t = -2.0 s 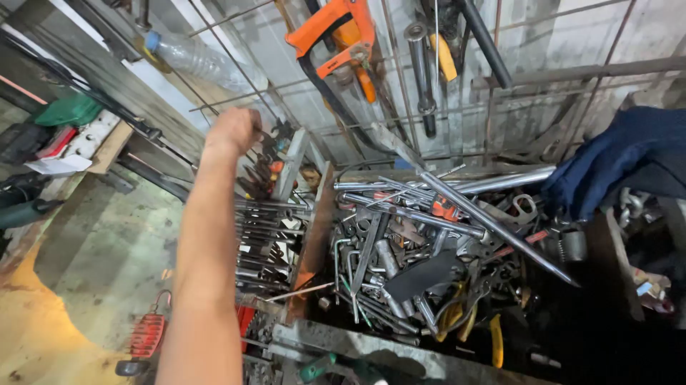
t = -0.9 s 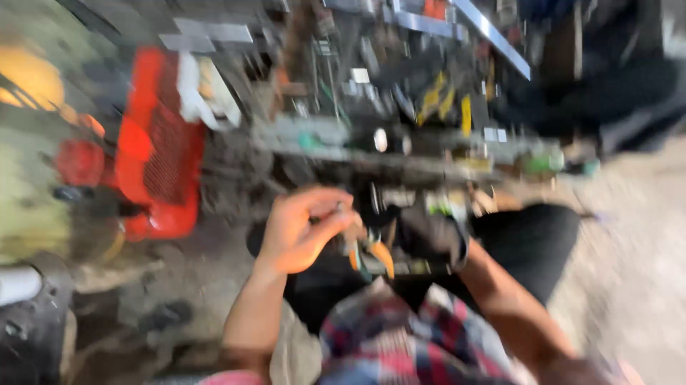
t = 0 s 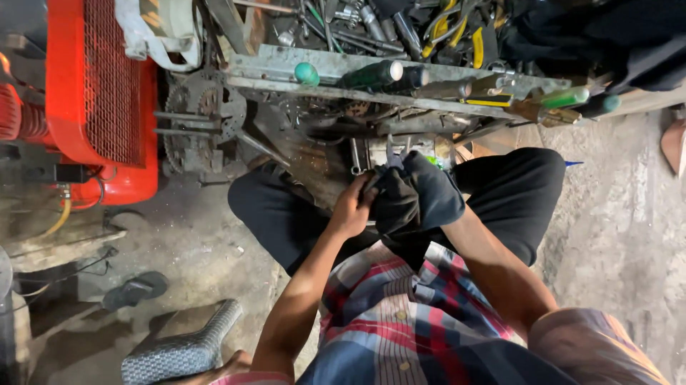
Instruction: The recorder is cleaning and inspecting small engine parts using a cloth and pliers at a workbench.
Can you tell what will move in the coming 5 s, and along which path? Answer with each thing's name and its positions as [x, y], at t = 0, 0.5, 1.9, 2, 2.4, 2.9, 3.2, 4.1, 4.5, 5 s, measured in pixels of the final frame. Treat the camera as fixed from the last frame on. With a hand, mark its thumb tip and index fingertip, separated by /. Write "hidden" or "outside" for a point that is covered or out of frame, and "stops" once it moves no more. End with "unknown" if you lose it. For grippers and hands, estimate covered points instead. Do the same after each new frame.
pliers with worn teal and tan handles: [393, 163] [385, 165] [384, 167] [375, 174] [381, 164] [365, 162] [368, 167] [375, 179] [363, 163] [363, 165]
dark blue-grey cloth: [416, 196] [417, 187] [415, 186] [412, 181] [403, 196] [399, 178] [391, 172] [392, 172] [385, 188] [385, 188]
left hand: [373, 191]/[370, 177] [370, 187]/[366, 173] [368, 185]/[368, 183] [367, 181]/[366, 178] [365, 181]/[365, 180] [359, 176]/[358, 176] [368, 181]/[366, 178] [384, 197]/[378, 192] [357, 177]/[355, 181] [349, 175]/[349, 179]
right hand: [395, 177]/[392, 176] [399, 165]/[387, 170] [396, 182]/[405, 156] [396, 166]/[391, 165] [392, 179]/[384, 171] [388, 184]/[390, 182] [394, 177]/[401, 178] [390, 180]/[401, 171] [395, 171]/[385, 173] [398, 172]/[386, 173]

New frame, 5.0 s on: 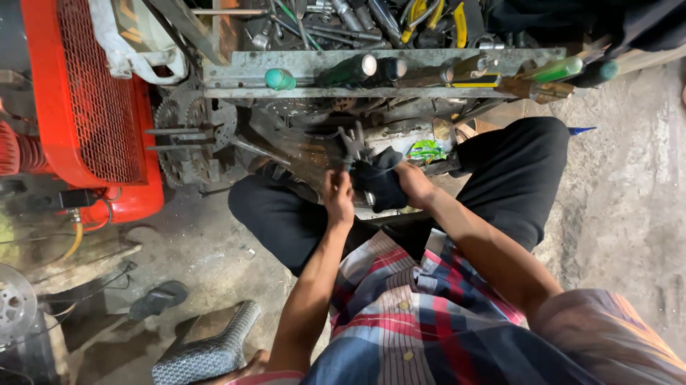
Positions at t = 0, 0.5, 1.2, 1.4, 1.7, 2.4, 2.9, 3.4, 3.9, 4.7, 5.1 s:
pliers with worn teal and tan handles: [356, 160] [353, 166] [351, 169] [370, 178] [370, 177] [373, 177] [369, 178] [369, 168] [376, 171] [377, 166] [382, 164]
dark blue-grey cloth: [382, 181] [379, 178] [396, 158] [386, 166] [388, 168] [390, 160] [383, 164] [389, 176] [393, 177] [390, 172] [396, 179]
left hand: [343, 173]/[344, 176] [349, 171]/[359, 173] [345, 171]/[352, 178] [363, 178]/[369, 190] [360, 177]/[369, 193] [366, 177]/[374, 190] [361, 176]/[367, 189] [355, 172]/[361, 188] [362, 172]/[367, 189] [370, 171]/[372, 186] [369, 168]/[373, 186]
right hand: [393, 163]/[382, 166] [378, 191]/[379, 186] [396, 175]/[394, 158] [387, 180]/[380, 167] [394, 171]/[386, 164] [385, 177]/[389, 166] [381, 175]/[381, 168] [395, 157]/[376, 170] [395, 158]/[379, 172] [394, 169]/[399, 169] [403, 153]/[379, 171]

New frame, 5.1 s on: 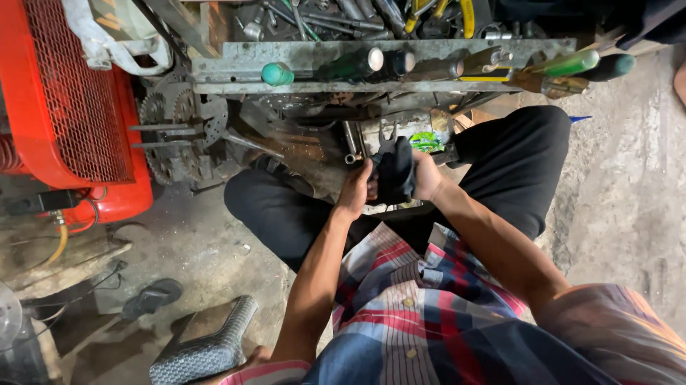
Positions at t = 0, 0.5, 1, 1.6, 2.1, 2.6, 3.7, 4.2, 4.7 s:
pliers with worn teal and tan handles: [382, 156] [364, 162] [362, 160] [336, 146] [342, 148] [370, 173] [390, 194] [384, 183] [387, 178]
dark blue-grey cloth: [396, 171] [388, 162] [387, 170] [386, 173] [372, 182] [383, 155] [386, 161] [388, 157] [401, 149]
left hand: [368, 161]/[373, 179] [352, 158]/[362, 170] [351, 159]/[361, 175] [325, 153]/[341, 167] [327, 156]/[352, 158] [362, 167]/[377, 169] [377, 171]/[399, 195] [400, 195]/[395, 187] [378, 188]/[390, 203]
right hand: [403, 145]/[379, 164] [397, 150]/[385, 154] [398, 151]/[385, 154] [397, 159]/[392, 166] [376, 186]/[376, 184] [385, 156]/[381, 150] [406, 136]/[392, 141] [389, 143]/[391, 159] [413, 133]/[402, 132]

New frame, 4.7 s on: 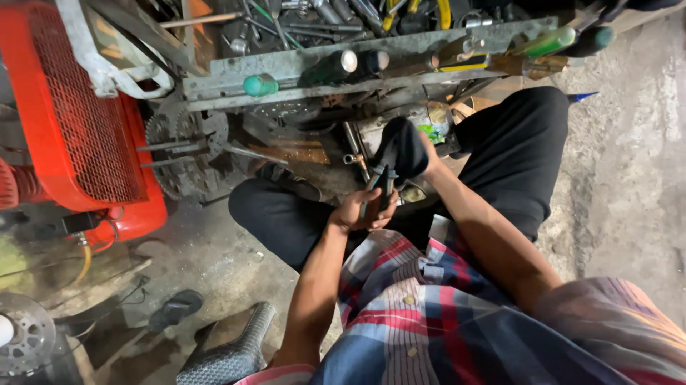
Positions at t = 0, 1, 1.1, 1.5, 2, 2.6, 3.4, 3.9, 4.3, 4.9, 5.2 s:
pliers with worn teal and tan handles: [385, 180] [378, 167] [378, 168] [379, 171] [377, 175] [384, 175] [380, 183] [379, 176] [370, 174] stops
dark blue-grey cloth: [401, 149] [394, 151] [395, 150] [391, 148] [395, 150] [393, 154] [395, 160] [413, 133] [388, 157] [400, 144] [384, 147]
left hand: [376, 191]/[390, 204] [377, 194]/[387, 183] [377, 195]/[389, 180] [379, 199]/[387, 184] [376, 201]/[378, 189] [378, 208]/[394, 186] [383, 206]/[393, 192] [377, 203]/[381, 179] [376, 190]/[370, 162] [376, 193]/[375, 178] [379, 194]/[376, 183]
right hand: [412, 132]/[401, 132] [398, 145]/[392, 138] [399, 145]/[392, 138] [390, 152]/[390, 147] [398, 159]/[391, 144] [390, 160]/[387, 145] [397, 159]/[395, 156] [417, 129]/[417, 132] [380, 160]/[379, 153] [404, 150]/[403, 129] [392, 166]/[393, 129]

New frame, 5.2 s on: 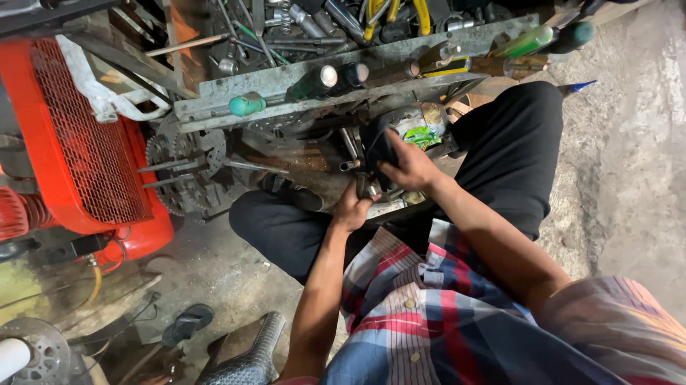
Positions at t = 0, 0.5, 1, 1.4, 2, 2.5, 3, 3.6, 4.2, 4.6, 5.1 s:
dark blue-grey cloth: [376, 149] [375, 162] [390, 153] [376, 151] [373, 153] [373, 153] [371, 162] [409, 147] [397, 152] [379, 145] [375, 152]
left hand: [375, 195]/[371, 185] [367, 196]/[368, 181] [356, 196]/[358, 169] [363, 198]/[365, 182] [363, 203]/[363, 184] [363, 200]/[362, 190] [359, 192]/[356, 177] [355, 196]/[355, 171] [358, 192]/[339, 171] [366, 194]/[350, 167] [359, 191]/[351, 170]
right hand: [385, 167]/[384, 130] [379, 166]/[375, 133] [400, 144]/[394, 115] [386, 168]/[379, 120] [376, 172]/[366, 130] [373, 165]/[370, 139] [370, 168]/[375, 142] [434, 134]/[408, 96] [404, 138]/[394, 118] [374, 151]/[400, 106] [375, 147]/[394, 155]

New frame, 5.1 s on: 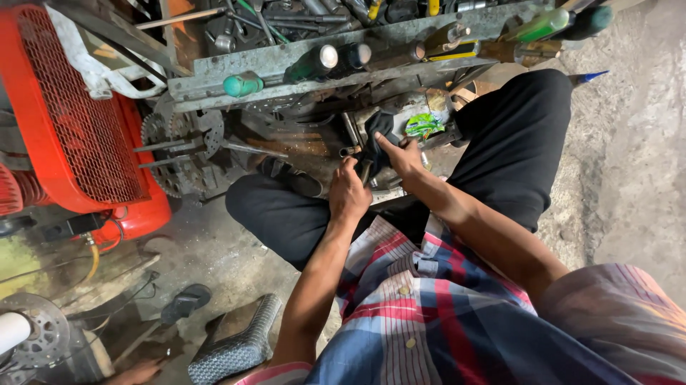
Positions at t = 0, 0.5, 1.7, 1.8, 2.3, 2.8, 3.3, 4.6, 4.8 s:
pliers with worn teal and tan handles: [366, 168] [373, 172] [375, 176] [368, 180] [363, 176] [330, 157] [354, 147] [354, 171] [352, 169]
dark blue-grey cloth: [378, 140] [377, 138] [373, 141] [367, 150] [357, 143] [373, 138] [373, 125] [357, 133] [361, 129]
left hand: [361, 180]/[353, 159] [376, 183]/[359, 163] [379, 189]/[357, 173] [375, 191]/[357, 174] [374, 188]/[356, 178] [346, 177]/[316, 170] [367, 179]/[337, 151] [374, 183]/[343, 170] [374, 184]/[343, 172]
right hand: [379, 136]/[398, 144] [378, 133]/[372, 139] [373, 136]/[367, 140] [372, 146]/[361, 149] [365, 148]/[359, 141] [377, 127]/[368, 130] [369, 155]/[363, 141] [368, 160]/[365, 148] [370, 155]/[369, 142]

